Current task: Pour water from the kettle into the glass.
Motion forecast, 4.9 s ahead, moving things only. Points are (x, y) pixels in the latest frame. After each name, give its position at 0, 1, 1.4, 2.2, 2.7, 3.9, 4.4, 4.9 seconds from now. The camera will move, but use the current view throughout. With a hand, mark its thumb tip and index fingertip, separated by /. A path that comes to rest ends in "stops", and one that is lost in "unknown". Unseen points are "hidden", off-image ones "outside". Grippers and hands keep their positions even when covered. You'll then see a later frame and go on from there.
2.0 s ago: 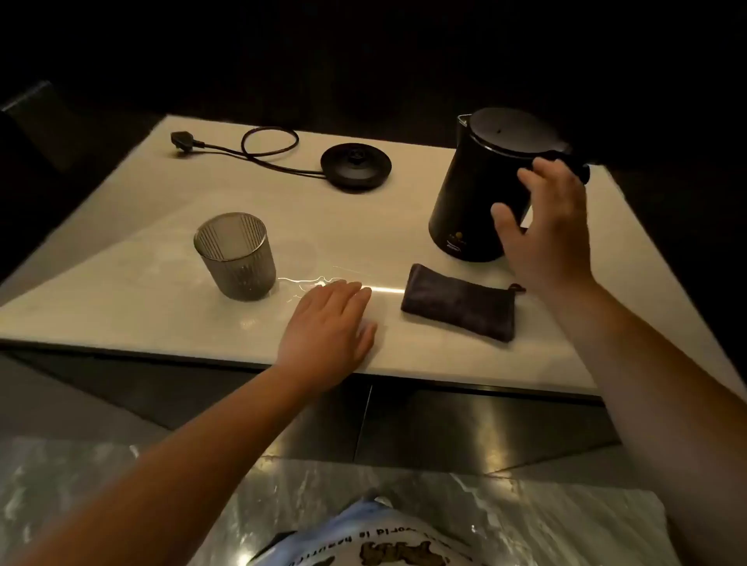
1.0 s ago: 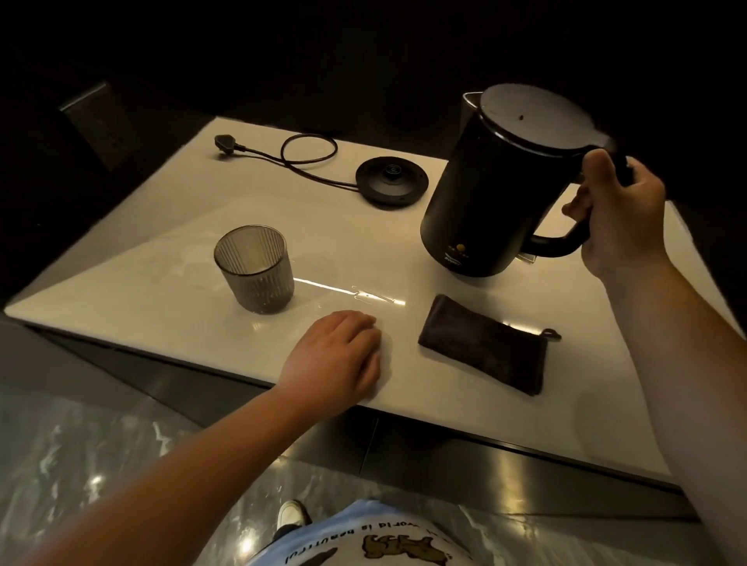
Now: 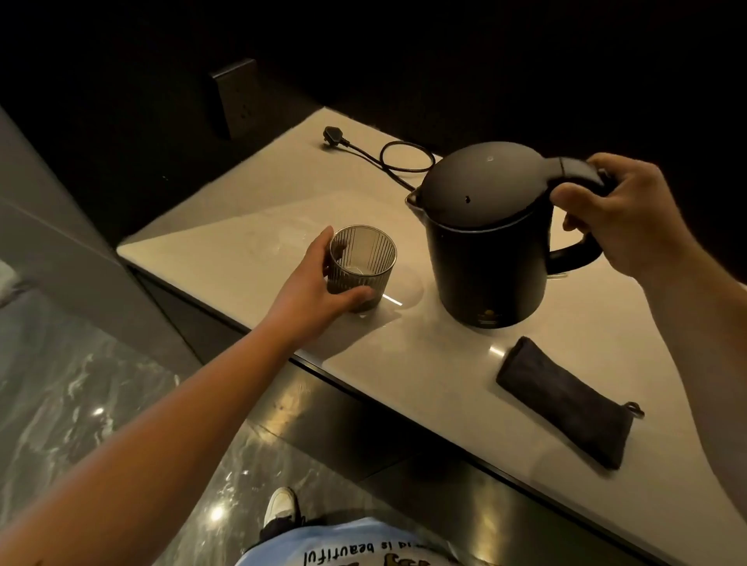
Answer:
black electric kettle: (488, 236) (493, 224) (493, 214) (483, 199) (481, 195) (489, 191) (489, 234) (578, 237)
left hand: (371, 292)/(331, 225) (371, 288)/(345, 231) (371, 289)/(345, 232) (374, 290)/(346, 231) (374, 290)/(346, 230) (373, 290)/(346, 230) (372, 292)/(348, 233) (375, 293)/(353, 234)
right hand: (565, 177)/(563, 178) (481, 180)/(508, 149) (474, 164)/(493, 131) (430, 166)/(465, 132) (421, 163)/(452, 128) (425, 159)/(457, 123) (522, 174)/(548, 176) (687, 211)/(680, 236)

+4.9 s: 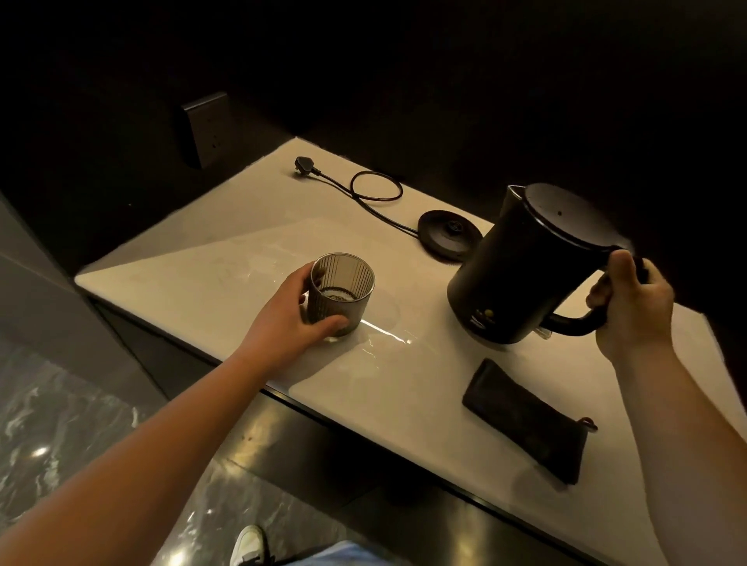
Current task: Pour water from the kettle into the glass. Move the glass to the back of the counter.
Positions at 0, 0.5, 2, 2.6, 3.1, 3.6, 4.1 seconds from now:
black electric kettle: (531, 265) (551, 283) stops
ribbed drinking glass: (340, 293) (339, 292) (343, 280) (361, 196) stops
left hand: (344, 320)/(323, 262) (344, 321)/(322, 262) (337, 301)/(333, 249) (354, 208)/(357, 171) (350, 205)/(354, 174) (349, 206)/(352, 169) (347, 209)/(346, 175)
right hand: (617, 245)/(614, 266) (635, 271)/(630, 290) (347, 303)/(357, 261) (361, 209)/(376, 187) (358, 208)/(371, 189) (362, 210)/(377, 190) (370, 212)/(391, 199)

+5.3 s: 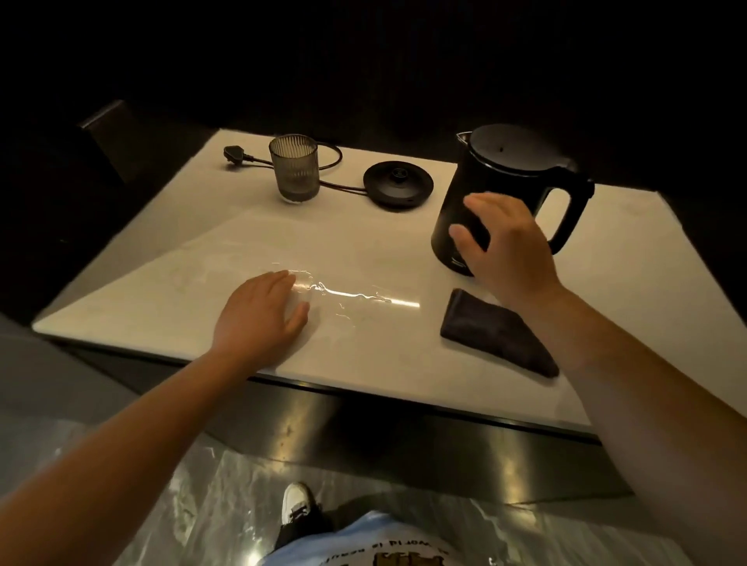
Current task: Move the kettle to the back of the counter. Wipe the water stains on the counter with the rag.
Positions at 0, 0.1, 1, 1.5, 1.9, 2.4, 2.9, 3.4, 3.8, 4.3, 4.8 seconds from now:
black electric kettle: (493, 196) (493, 196) (489, 171) (425, 120) (405, 132) stops
dark folded rag: (497, 333) (497, 333) (497, 333) (497, 333) (497, 333) (497, 333) (497, 333) (497, 330) (492, 338) (413, 303) (241, 206)
left hand: (303, 305)/(287, 287) (304, 304)/(290, 296) (300, 303)/(290, 299) (298, 305)/(289, 298) (298, 305)/(289, 296) (299, 306)/(290, 296) (297, 302)/(290, 298) (299, 300)/(292, 293) (295, 301)/(292, 293) (291, 302)/(287, 289) (147, 278)/(144, 260)
right hand: (454, 227)/(467, 199) (489, 207)/(498, 187) (550, 152)/(551, 176) (463, 72)/(479, 102) (430, 87)/(441, 110) (437, 99)/(449, 117) (449, 215)/(468, 196) (465, 345)/(470, 300) (464, 345)/(470, 309) (400, 290)/(397, 276) (233, 209)/(248, 197)

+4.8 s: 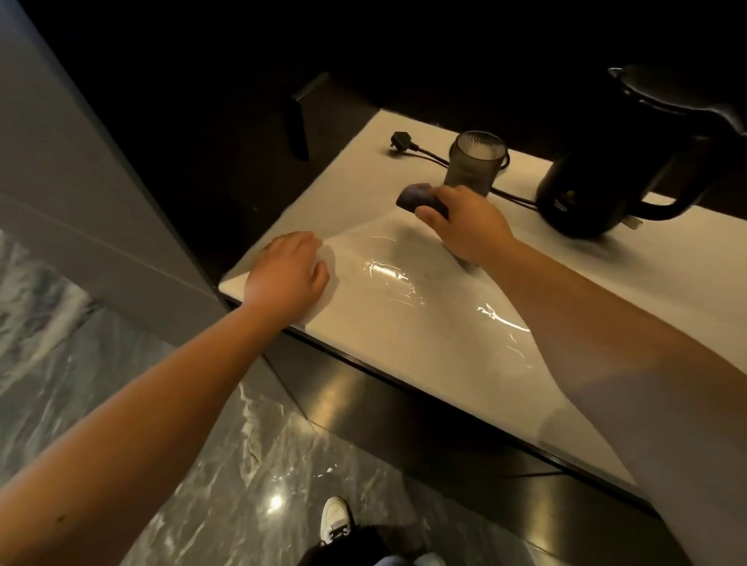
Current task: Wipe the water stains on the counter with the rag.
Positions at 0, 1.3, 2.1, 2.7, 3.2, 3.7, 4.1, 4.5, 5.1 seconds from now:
dark folded rag: (440, 210) (367, 255) (464, 241) (460, 221) (439, 273) (431, 323) (442, 298) (547, 246) (532, 253)
left hand: (322, 261)/(316, 241) (299, 253)/(303, 235) (347, 252)/(349, 244) (348, 258)/(349, 243) (350, 261)/(349, 246) (348, 259)/(349, 241) (346, 258)/(347, 249) (373, 259)/(378, 241) (386, 265)/(384, 261)
right hand: (418, 207)/(427, 195) (349, 267)/(343, 240) (458, 225)/(448, 210) (439, 222)/(442, 201) (421, 285)/(418, 256) (406, 335)/(406, 303) (438, 299)/(428, 278) (544, 231)/(544, 215) (518, 253)/(518, 229)

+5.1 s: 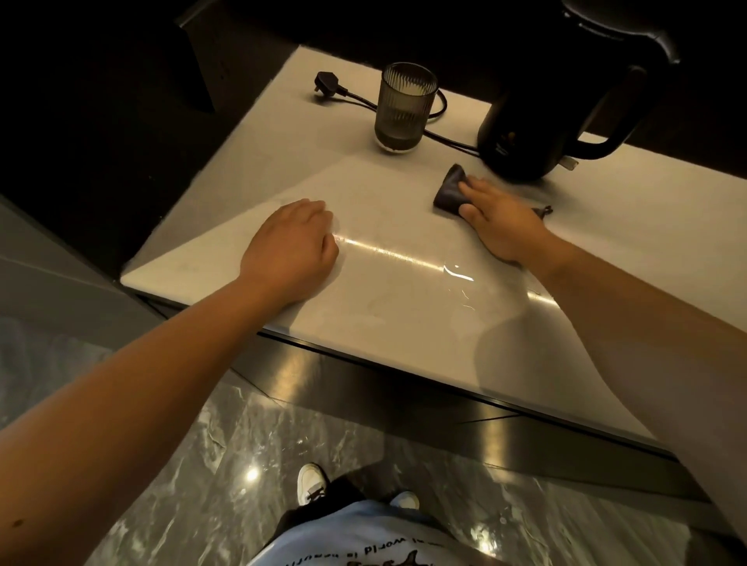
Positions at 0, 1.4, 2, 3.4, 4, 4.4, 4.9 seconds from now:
dark folded rag: (476, 204) (565, 247) (510, 313) (297, 313) (364, 347) (376, 347) (369, 331)
left hand: (325, 233)/(322, 229) (325, 233)/(322, 224) (279, 231)/(284, 234) (251, 227)/(265, 226) stops
right hand: (463, 206)/(461, 180) (550, 248)/(557, 225) (497, 307)/(504, 295) (266, 326)/(292, 291) (350, 363)/(346, 322) (358, 371)/(358, 324) (341, 345)/(351, 301)

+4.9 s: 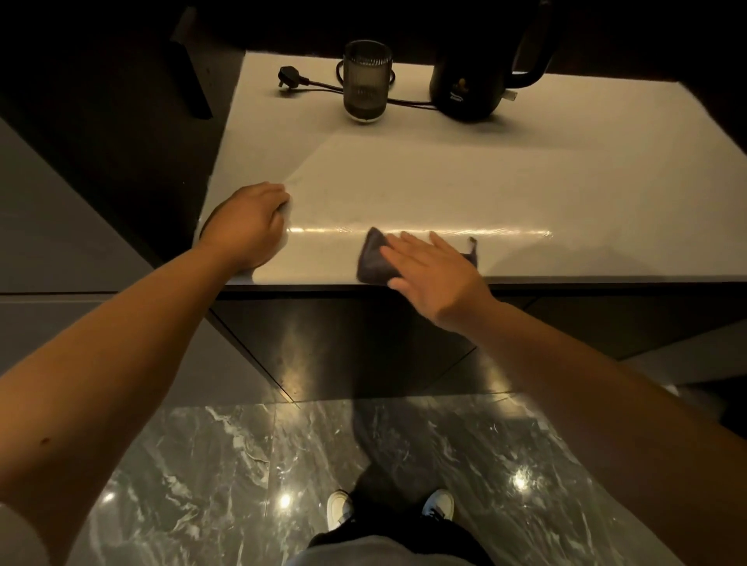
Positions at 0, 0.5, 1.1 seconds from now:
dark folded rag: (409, 260) (572, 236) (605, 191)
left hand: (281, 204)/(284, 202) (283, 208)/(287, 205) (404, 206)/(399, 184)
right hand: (391, 277)/(384, 243) (566, 229)/(565, 215) (601, 176)/(584, 162)

